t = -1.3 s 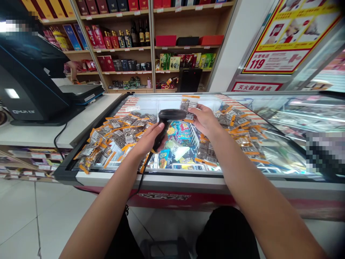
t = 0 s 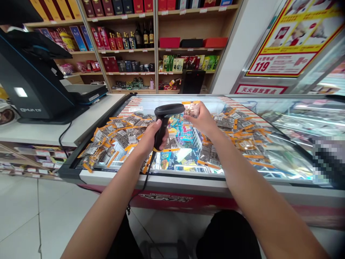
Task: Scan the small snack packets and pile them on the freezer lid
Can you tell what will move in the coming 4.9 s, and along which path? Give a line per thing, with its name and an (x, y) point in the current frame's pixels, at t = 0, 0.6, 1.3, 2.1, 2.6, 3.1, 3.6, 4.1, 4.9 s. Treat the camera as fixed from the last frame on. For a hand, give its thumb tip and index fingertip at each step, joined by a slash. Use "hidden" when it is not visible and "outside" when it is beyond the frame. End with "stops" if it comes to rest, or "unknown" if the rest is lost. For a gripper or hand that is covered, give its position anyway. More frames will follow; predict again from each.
black handheld barcode scanner: (163, 121) (160, 119) (165, 123) (168, 126) (165, 123) (155, 117) (162, 121) (174, 130) (173, 130)
orange-edged snack packet: (191, 109) (175, 121) hidden hidden hidden hidden hidden hidden hidden
orange-edged snack packet: hidden (220, 121) (212, 108) (195, 109) (186, 117) (173, 130) (173, 130) hidden hidden
orange-edged snack packet: hidden hidden hidden hidden hidden (202, 121) (206, 111) (198, 109) (197, 110)
left hand: (165, 116)/(169, 129) (159, 111)/(165, 125) (166, 118)/(169, 129) (168, 122)/(171, 133) (165, 118)/(168, 130) (152, 108)/(162, 119) (162, 114)/(167, 126) (175, 129)/(174, 139) (174, 127)/(170, 142)
right hand: (182, 117)/(191, 109) (182, 122)/(184, 116) (209, 110)/(213, 107) (189, 110)/(197, 111) (182, 114)/(191, 113) (196, 128)/(198, 124) (197, 122)/(208, 112) (194, 108)/(203, 106) (192, 110)/(201, 107)

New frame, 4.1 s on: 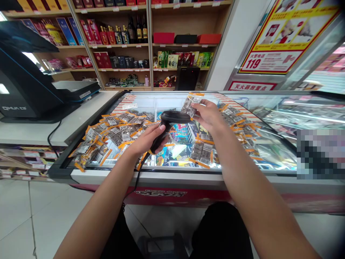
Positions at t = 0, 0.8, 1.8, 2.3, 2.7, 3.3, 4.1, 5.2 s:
black handheld barcode scanner: (167, 126) (166, 126) (147, 113) (149, 113) (149, 114) (167, 127) (148, 115) (168, 129)
orange-edged snack packet: (191, 105) (190, 105) (165, 126) (165, 126) (165, 126) hidden hidden hidden
orange-edged snack packet: (206, 134) (206, 134) (206, 134) (208, 139) (206, 134) (192, 106) (165, 126) hidden
orange-edged snack packet: (202, 153) (202, 153) (202, 153) (202, 153) (202, 153) (202, 153) (202, 153) (191, 125)
left hand: (167, 124)/(168, 135) (167, 123)/(163, 138) (143, 103)/(154, 115) (146, 103)/(155, 116) (147, 105)/(156, 116) (169, 124)/(163, 138) (144, 102)/(155, 115) (171, 127)/(164, 140)
right hand: (187, 104)/(196, 102) (185, 105)/(194, 102) (194, 129)/(198, 124) (201, 141)/(200, 139) (200, 128)/(200, 128) (197, 102)/(197, 97) (175, 114)/(176, 113) (193, 115)/(193, 115)

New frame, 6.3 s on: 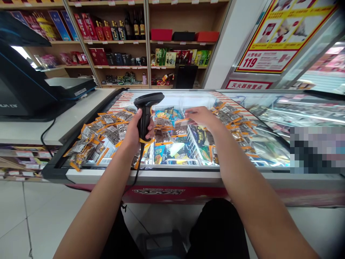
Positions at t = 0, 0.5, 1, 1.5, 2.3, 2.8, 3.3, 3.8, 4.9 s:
black handheld barcode scanner: (146, 113) (147, 115) (149, 115) (150, 116) (165, 127) (150, 114) (151, 115) (154, 116) (159, 120)
orange-edged snack packet: (180, 128) (170, 134) hidden hidden hidden hidden hidden hidden hidden
orange-edged snack packet: hidden hidden hidden (189, 120) (187, 108) (170, 129) (170, 129) (170, 129) hidden
orange-edged snack packet: hidden hidden hidden hidden hidden hidden (209, 114) (204, 108) (172, 124)
left hand: (142, 102)/(153, 114) (143, 103)/(155, 114) (146, 104)/(156, 115) (149, 106)/(155, 119) (170, 126)/(160, 139) (149, 106)/(156, 117) (150, 108)/(156, 120) (153, 111)/(159, 120) (160, 116)/(159, 128)
right hand: (182, 116)/(182, 115) (167, 132)/(174, 133) (190, 114)/(190, 109) (188, 122)/(190, 117) (186, 106)/(189, 103) (178, 119)/(181, 118) unknown

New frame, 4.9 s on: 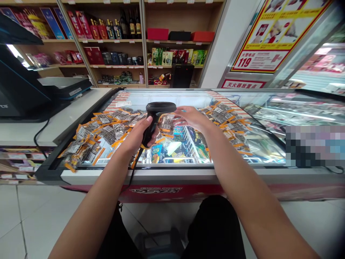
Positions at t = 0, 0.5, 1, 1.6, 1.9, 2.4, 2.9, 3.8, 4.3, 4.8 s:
black handheld barcode scanner: (155, 119) (155, 119) (155, 120) (158, 121) (163, 126) (160, 123) (157, 122) (152, 117) stops
orange-edged snack packet: hidden hidden (207, 114) (196, 106) (188, 105) (190, 115) (168, 126) hidden hidden hidden
orange-edged snack packet: hidden hidden hidden hidden hidden hidden hidden (209, 144) (209, 144) (200, 134)
left hand: (156, 115)/(155, 127) (156, 115)/(154, 126) (156, 115)/(154, 128) (160, 120)/(157, 132) (165, 125)/(159, 138) (162, 122)/(156, 135) (158, 118)/(158, 129) (155, 113)/(153, 126) (155, 115)/(153, 125) (156, 115)/(156, 125)
right hand: (169, 109)/(175, 112) (194, 123)/(199, 118) (197, 121)/(202, 116) (189, 103)/(195, 105) (177, 104)/(185, 106) (181, 113)/(189, 111) (175, 121)/(175, 123) (148, 125)/(147, 125) (208, 139)/(210, 135) (205, 140)/(206, 134)

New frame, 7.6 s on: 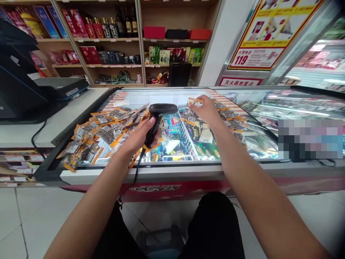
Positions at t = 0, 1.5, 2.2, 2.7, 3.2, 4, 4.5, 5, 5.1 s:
orange-edged snack packet: (191, 112) (172, 126) (171, 126) (171, 126) (171, 126) hidden hidden hidden hidden
orange-edged snack packet: hidden hidden (222, 135) (199, 110) (190, 108) (179, 123) (174, 129) stops
left hand: (158, 116)/(157, 131) (158, 116)/(156, 127) (157, 116)/(153, 127) (156, 115)/(154, 126) (158, 117)/(155, 127) (163, 123)/(158, 137) (160, 121)/(156, 137) stops
right hand: (185, 106)/(193, 104) (171, 123)/(171, 121) (213, 136)/(216, 130) (193, 110)/(194, 109) (181, 104)/(187, 106) unknown

